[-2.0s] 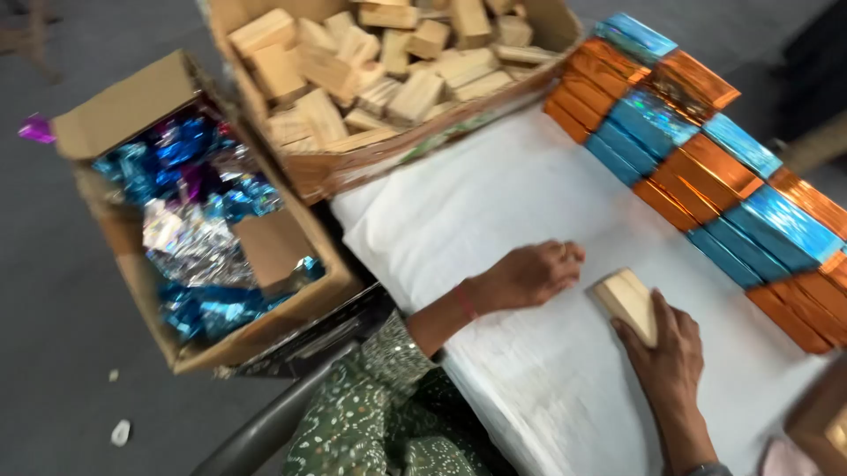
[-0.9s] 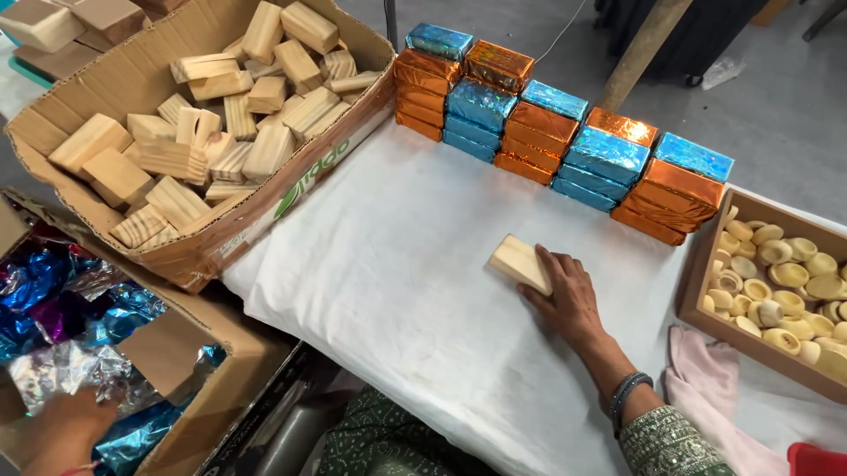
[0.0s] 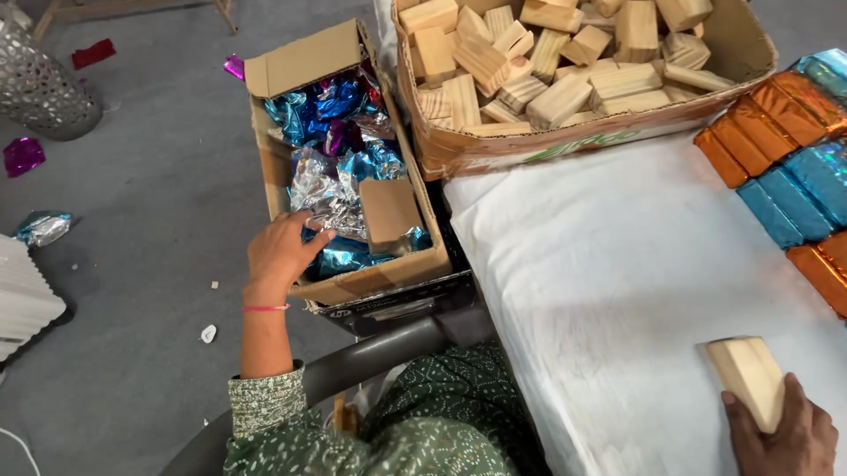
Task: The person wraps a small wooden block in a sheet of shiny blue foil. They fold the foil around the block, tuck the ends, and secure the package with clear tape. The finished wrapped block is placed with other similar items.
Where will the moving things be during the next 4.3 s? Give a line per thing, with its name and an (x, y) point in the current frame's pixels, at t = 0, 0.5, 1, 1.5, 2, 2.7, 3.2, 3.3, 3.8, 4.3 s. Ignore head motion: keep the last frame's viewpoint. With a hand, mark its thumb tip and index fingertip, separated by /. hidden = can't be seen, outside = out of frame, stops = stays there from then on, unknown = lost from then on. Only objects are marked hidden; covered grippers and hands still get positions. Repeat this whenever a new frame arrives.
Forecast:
small wooden block: (749, 381) (754, 386) (749, 382) (750, 387) (746, 383) (748, 384) (768, 398) stops
blue and silver foil sheet: (331, 196) (331, 196) (335, 198) (337, 194) (340, 193) (314, 147) (389, 124) (408, 126) (402, 163) (410, 179)
left hand: (331, 232)/(309, 217) (288, 193)/(283, 193) (308, 187)/(308, 185) (336, 205)/(331, 206) (326, 186)/(308, 153) (234, 82)/(241, 73) (380, 118)/(380, 110) (401, 133)/(401, 123) (416, 160)/(412, 153) (357, 202)/(367, 183)
right hand: (730, 406)/(798, 390) (734, 407)/(804, 391) (732, 407)/(803, 392) (732, 409)/(803, 396) (730, 409)/(795, 401) (729, 410)/(797, 397) (669, 369)/(713, 344) (589, 324)/(622, 281) (438, 200)/(441, 197) (500, 209)/(491, 209)

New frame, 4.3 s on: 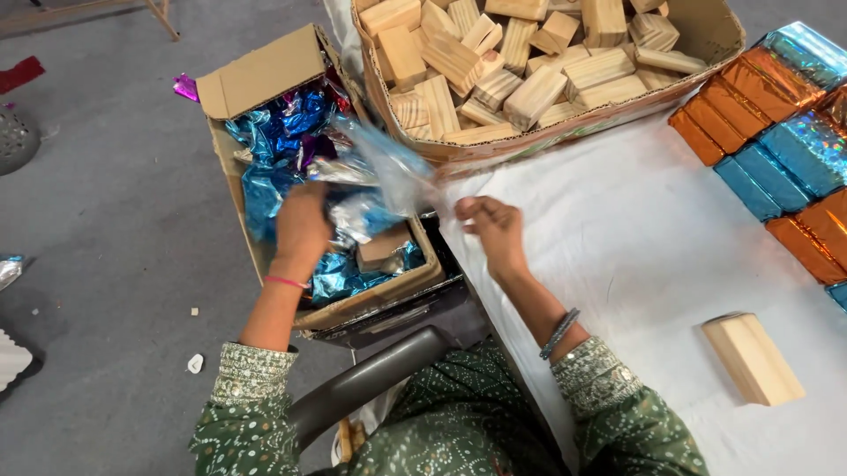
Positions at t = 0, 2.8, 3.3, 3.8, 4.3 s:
blue and silver foil sheet: (375, 182) outside outside outside (650, 375)
left hand: (323, 213)/(330, 191) (461, 338)/(477, 305) outside (819, 473)/outside (712, 304)/(736, 265)
right hand: (470, 203)/(462, 203) outside outside (780, 409)/(812, 400) (702, 418)/outside

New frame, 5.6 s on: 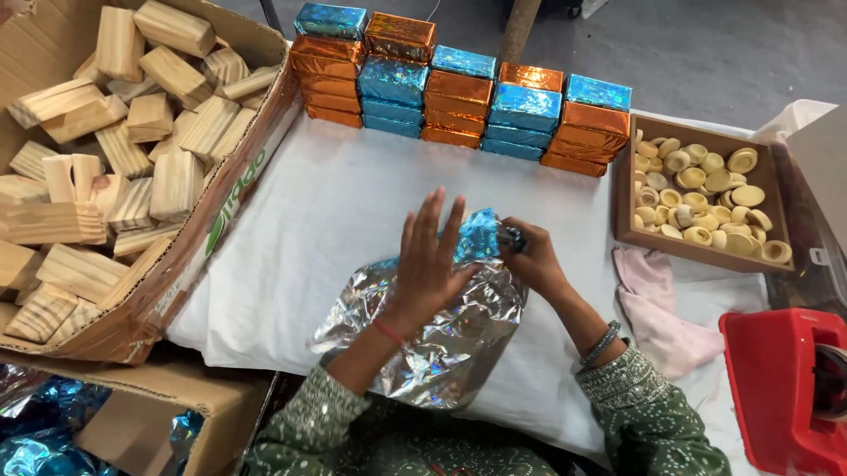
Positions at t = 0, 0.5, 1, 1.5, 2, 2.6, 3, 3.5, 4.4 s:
small wooden block: hidden (469, 229) (564, 238) (556, 232) stops
blue and silver foil sheet: (430, 317) (366, 264) (439, 263) (422, 266) (432, 262) (436, 272) (433, 262) (433, 262) (426, 265)
left hand: (480, 269)/(458, 201) (367, 228)/(350, 198) (420, 195)/(403, 166) (400, 193)/(382, 177) (350, 250)/(344, 233) (444, 246)/(443, 221) (446, 254)/(435, 204) (380, 199)/(377, 169) (358, 214)/(355, 213)
right hand: (499, 244)/(498, 231) (463, 256)/(471, 200) (528, 275)/(541, 223) (466, 285)/(486, 225) (506, 240)/(488, 225) (505, 238)/(485, 221) (448, 256)/(440, 225) (445, 255)/(459, 218) (384, 217)/(374, 202)

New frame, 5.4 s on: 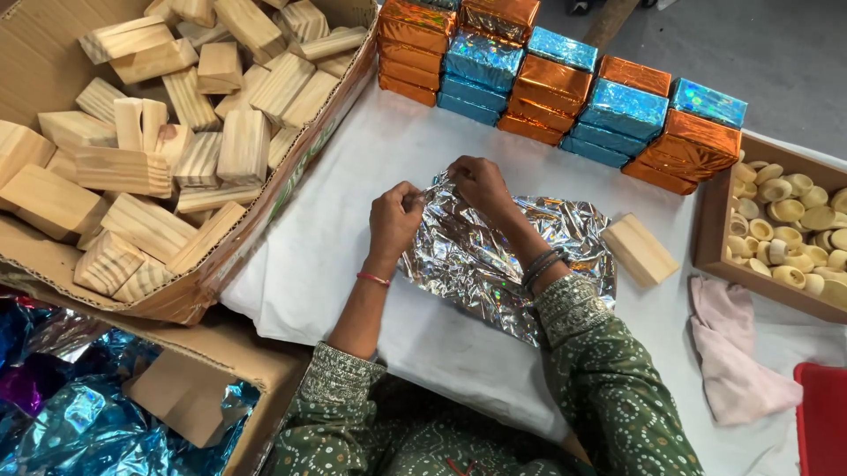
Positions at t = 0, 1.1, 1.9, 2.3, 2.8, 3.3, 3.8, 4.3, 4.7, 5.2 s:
blue and silver foil sheet: (503, 258) (500, 258) (503, 264) (503, 264) (503, 264) (503, 264) (503, 264) (503, 264) (508, 252) (507, 240)
left hand: (421, 198)/(418, 201) (414, 194)/(411, 199) (457, 208)/(461, 180) (497, 250)/(493, 200) (499, 256)/(496, 199) (410, 196)/(399, 162) (480, 260)/(485, 223) (480, 266)/(486, 225) (468, 273)/(475, 235) (425, 261)/(427, 253)
right hand: (454, 174)/(451, 173) (459, 180)/(461, 175) (477, 259)/(487, 221) (550, 263)/(568, 224) (574, 313)/(594, 270) (514, 321)/(513, 275) (520, 321)/(519, 275) (550, 364)/(544, 335) (566, 334)/(561, 319) (571, 316)/(570, 313)

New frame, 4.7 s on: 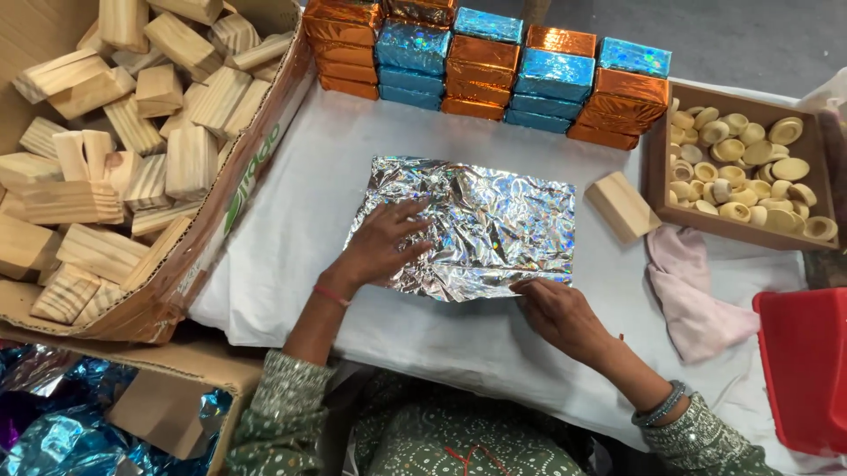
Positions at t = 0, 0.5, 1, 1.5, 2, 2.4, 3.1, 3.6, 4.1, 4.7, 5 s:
left hand: (427, 257)/(429, 219) (385, 252)/(386, 243) (383, 227)/(363, 234) (385, 216)/(375, 225) (372, 221)/(363, 218) (360, 238)/(352, 219) (361, 246)/(359, 221) (361, 247)/(361, 221) (361, 246)/(361, 220) (360, 243)/(358, 217) (338, 238)/(330, 212)
right hand: (523, 302)/(516, 288) (531, 285)/(531, 282) (526, 335)/(525, 271) (554, 257)/(558, 269) (549, 253)/(564, 263) (551, 266)/(564, 271) (534, 270)/(525, 243) (523, 281)/(494, 260) (517, 282)/(505, 259) (447, 272)/(445, 249) (445, 273)/(440, 241)

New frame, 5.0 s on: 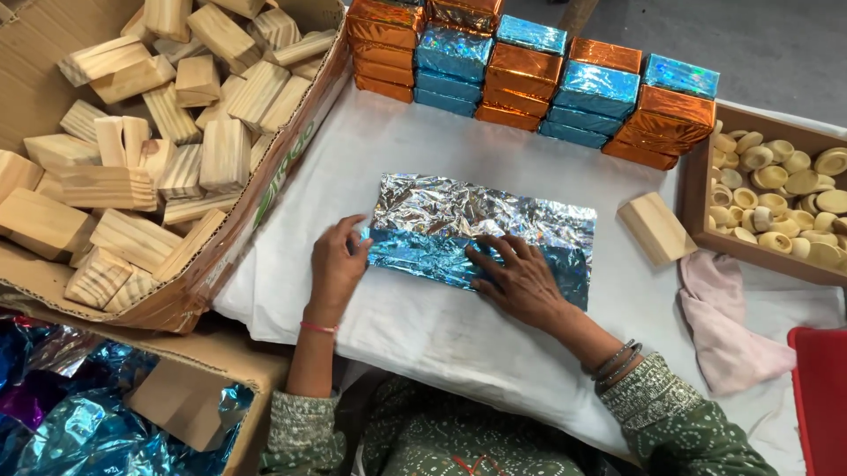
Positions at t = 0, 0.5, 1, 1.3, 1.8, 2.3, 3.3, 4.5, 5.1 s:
small wooden block: (655, 229) (655, 229) (655, 229) (655, 229) (655, 229) (655, 229) (658, 227) (516, 212) (505, 237)
left hand: (368, 241)/(362, 214) (471, 281)/(471, 239) (474, 290)/(477, 245) (471, 288)/(474, 244) (469, 287)/(463, 243) (413, 214)/(398, 183) (487, 246)/(479, 200) stops
right hand: (473, 283)/(469, 250) (479, 288)/(476, 248) (551, 293)/(560, 252) (483, 312)/(481, 273) (467, 256)/(474, 219) (465, 256)/(474, 217) (636, 267)/(664, 233) (507, 230)/(542, 177) (506, 263)/(518, 220)

